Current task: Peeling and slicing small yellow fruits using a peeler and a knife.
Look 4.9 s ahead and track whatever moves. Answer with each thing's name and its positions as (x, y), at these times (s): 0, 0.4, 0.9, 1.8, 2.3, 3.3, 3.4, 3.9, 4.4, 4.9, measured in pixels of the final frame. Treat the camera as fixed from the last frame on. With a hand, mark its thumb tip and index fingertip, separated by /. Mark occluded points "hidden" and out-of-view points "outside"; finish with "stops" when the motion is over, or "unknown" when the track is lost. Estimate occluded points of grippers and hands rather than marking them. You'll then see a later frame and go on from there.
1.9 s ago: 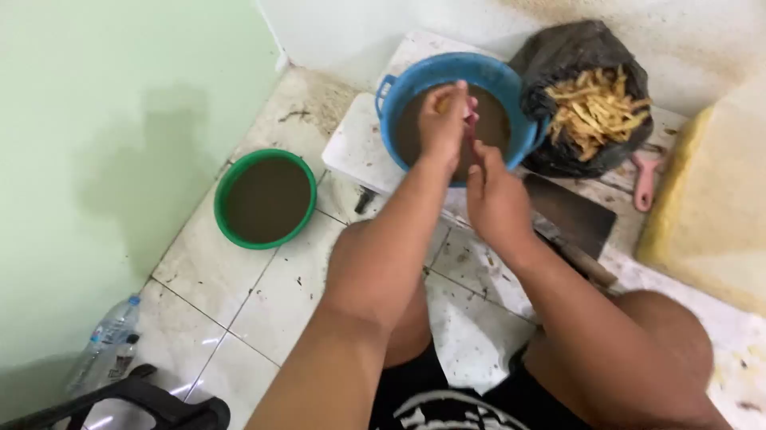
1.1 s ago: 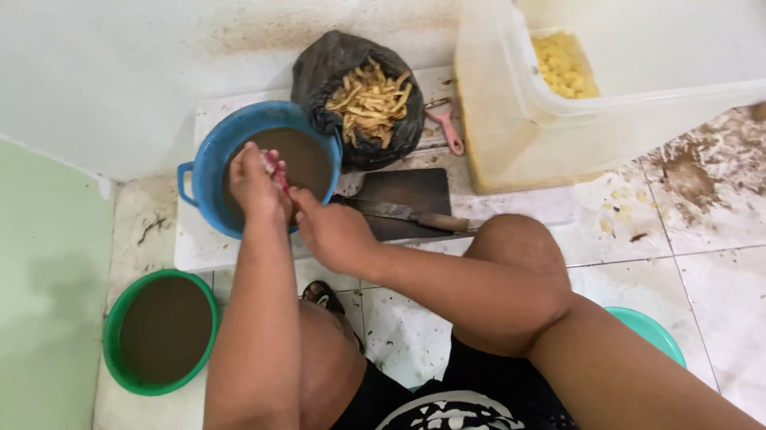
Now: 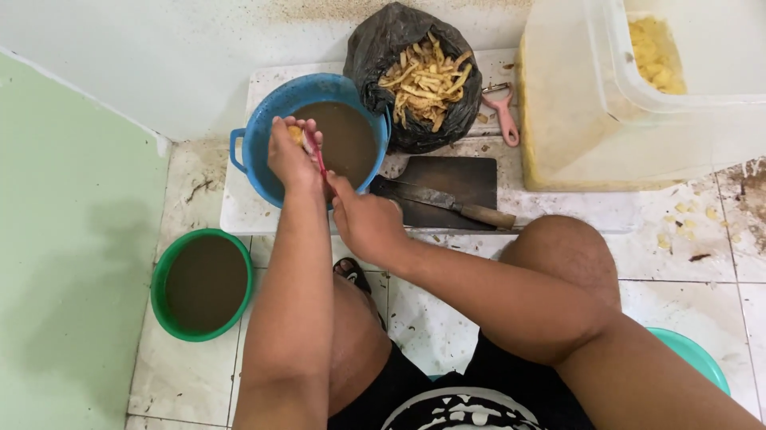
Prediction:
small yellow potato: (296, 135) (297, 135) (300, 132) (304, 124) (295, 128) (271, 130) (269, 130) (304, 132) (293, 132) (309, 132)
red toothbrush: (321, 165) (321, 163) (324, 161) (431, 128) (444, 98) (358, 161) (355, 170) (329, 152) (311, 159) (329, 131)
left hand: (279, 118)/(294, 121) (275, 114)/(292, 119) (276, 116)/(293, 120) (284, 107)/(295, 111) (277, 112)/(289, 116) (284, 122)/(266, 121) (284, 121)/(266, 121) (280, 116)/(298, 115) (276, 125)/(290, 122) (292, 123)/(296, 115)
right hand: (338, 203)/(331, 179) (338, 197)/(330, 177) (342, 185)/(334, 164) (460, 137)/(447, 137) (486, 106)/(467, 106) (376, 167)/(373, 169) (370, 174)/(364, 180) (346, 174)/(334, 148) (344, 198)/(323, 165) (354, 164)/(339, 135)

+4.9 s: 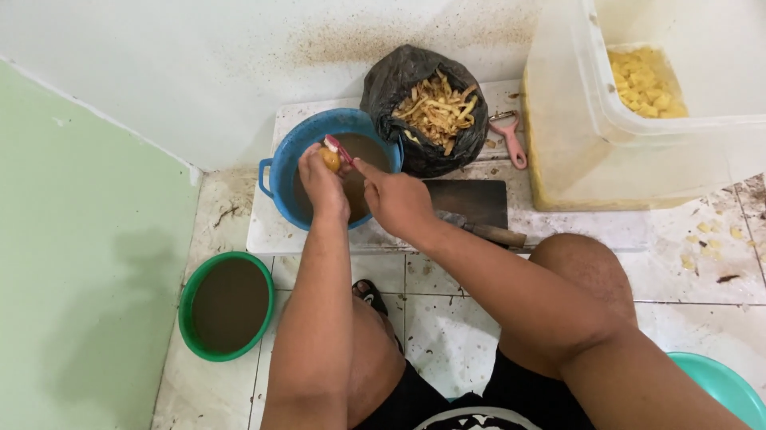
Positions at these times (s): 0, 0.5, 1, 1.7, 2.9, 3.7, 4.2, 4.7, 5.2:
small yellow potato: (330, 159) (325, 162) (324, 164) (326, 164) (309, 168) (332, 168) (326, 167) (335, 170) (327, 166)
red toothbrush: (348, 158) (343, 178) (339, 194) (337, 185) (357, 172) (345, 175) (341, 191) (349, 175) (343, 190)
left hand: (315, 151)/(319, 144) (312, 150)/(314, 146) (307, 153)/(315, 149) (310, 157)/(314, 151) (291, 156)/(296, 155) (318, 150)/(323, 150) (306, 155)/(316, 152) (319, 156)/(327, 152) (312, 153)/(321, 150)
right hand: (371, 186)/(358, 161) (366, 211)/(352, 183) (353, 216)/(340, 192) (357, 213)/(345, 186) (372, 188)/(365, 175) (362, 199)/(356, 190) (353, 213)/(350, 198) (361, 199)/(357, 181) (355, 218)/(356, 202)

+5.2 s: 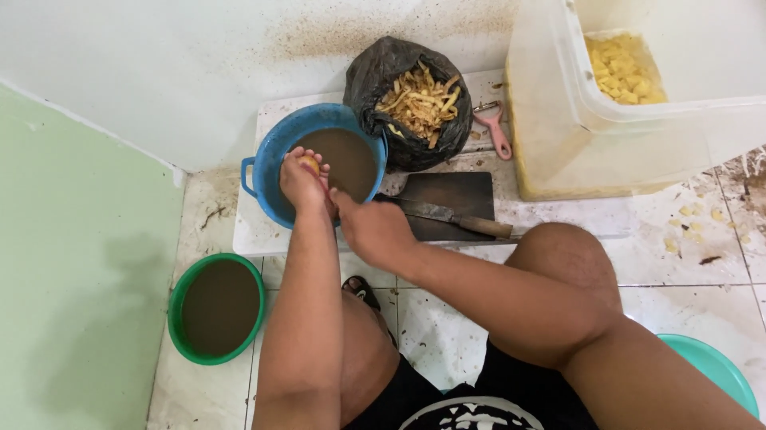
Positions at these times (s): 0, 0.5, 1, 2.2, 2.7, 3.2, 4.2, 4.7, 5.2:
small yellow potato: (310, 165) (287, 165) (291, 164) (301, 163) (317, 164) (282, 161) (288, 130) (300, 130) (303, 136)
red toothbrush: (326, 189) (326, 181) (325, 169) (325, 183) (323, 178) (335, 177) hidden hidden hidden
pink peeler: (496, 129) (496, 129) (496, 129) (496, 129) (496, 129) (496, 129) (496, 129) (476, 92) (455, 54)
left hand: (294, 153)/(302, 149) (271, 154)/(276, 147) (272, 154)/(285, 148) (285, 155)/(301, 151) (294, 154)/(313, 147) (262, 151)/(274, 147) (285, 122)/(281, 118) (313, 124)/(293, 118) (306, 129)/(295, 120)
right hand: (339, 217)/(339, 201) (341, 198)/(337, 188) (345, 187)/(337, 175) (342, 208)/(339, 193) (337, 203)/(337, 197) (364, 196)/(352, 185) (484, 160)/(477, 144) (478, 130)/(481, 126) (461, 81)/(479, 55)

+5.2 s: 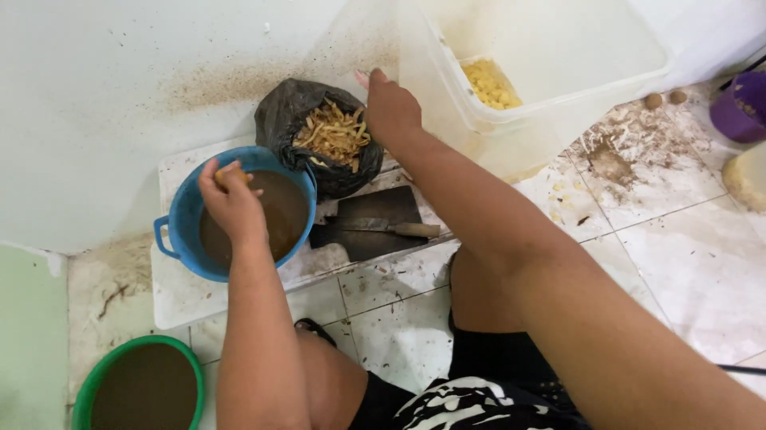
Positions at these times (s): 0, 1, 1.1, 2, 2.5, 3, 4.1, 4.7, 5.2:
small yellow potato: (227, 178) (228, 190) (229, 189) (252, 186) (261, 185) (261, 174) (254, 176) (257, 180) (251, 177)
pink peeler: (364, 81) (361, 113) (361, 113) (350, 117) (356, 114) (361, 128) (487, 20) (579, 96) (540, 153)
left hand: (230, 170)/(214, 164) (234, 178)/(227, 170) (237, 176)/(230, 170) (226, 174)/(243, 173) (235, 173)/(254, 174) (239, 161)/(255, 163) (232, 161)/(249, 162) (233, 163)/(251, 165) (233, 173)/(232, 160)
right hand: (371, 105)/(381, 81) (366, 133)/(357, 128) (365, 133)/(352, 129) (359, 136)/(346, 133) (361, 133)/(347, 127) (348, 151)/(353, 142) (473, 37)/(476, 71) (544, 89)/(531, 106) (508, 157)/(508, 157)

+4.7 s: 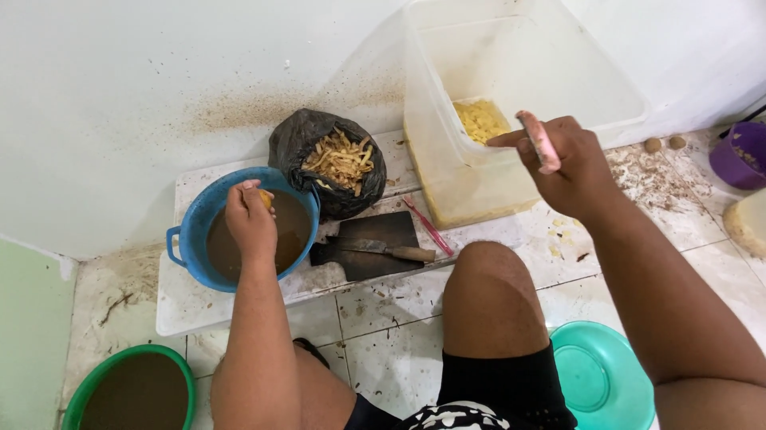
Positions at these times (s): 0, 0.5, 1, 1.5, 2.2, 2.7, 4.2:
small yellow potato: (264, 199) (259, 197) (254, 199) (304, 148) (327, 149) (328, 146) (314, 132)
pink peeler: (541, 143) (517, 191) (349, 141) (351, 142) (343, 143) (339, 142) (343, 146)
left hand: (243, 183)/(260, 186) (243, 192)/(244, 181) (228, 184)/(262, 190) (291, 136)/(307, 136) (312, 133)/(334, 137) (311, 129)/(329, 129) (298, 122)/(310, 118)
right hand: (522, 134)/(512, 148) (495, 192)/(496, 192) (361, 149)/(355, 143) (361, 144)/(349, 135) (351, 151)/(344, 136) (351, 151)/(345, 136) (356, 156)/(347, 147)

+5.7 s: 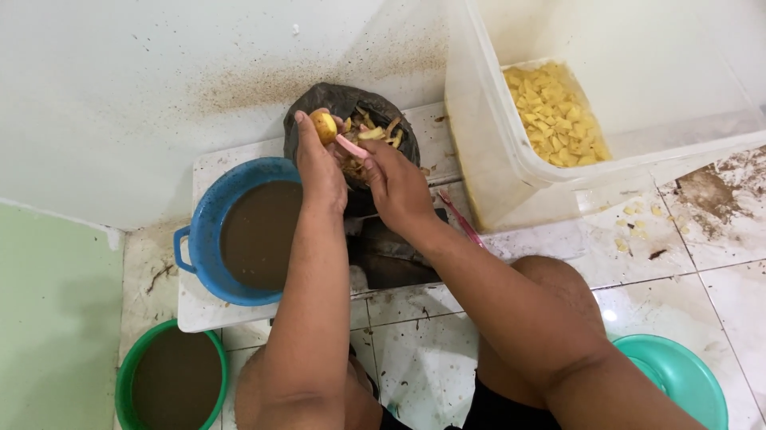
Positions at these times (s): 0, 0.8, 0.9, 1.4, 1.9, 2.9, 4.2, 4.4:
left hand: (296, 118)/(326, 110) (318, 120)/(342, 111) (315, 119)/(339, 111) (311, 114)/(331, 106) (317, 123)/(339, 115) (313, 124)/(332, 112) (315, 122)/(323, 114) (326, 113)/(312, 107)
right hand: (367, 155)/(360, 137) (366, 158)/(360, 139) (361, 165)/(355, 143) (358, 169)/(348, 155) (367, 141)/(358, 124) (353, 167)/(346, 150) (356, 166)/(347, 154) (372, 154)/(357, 147)

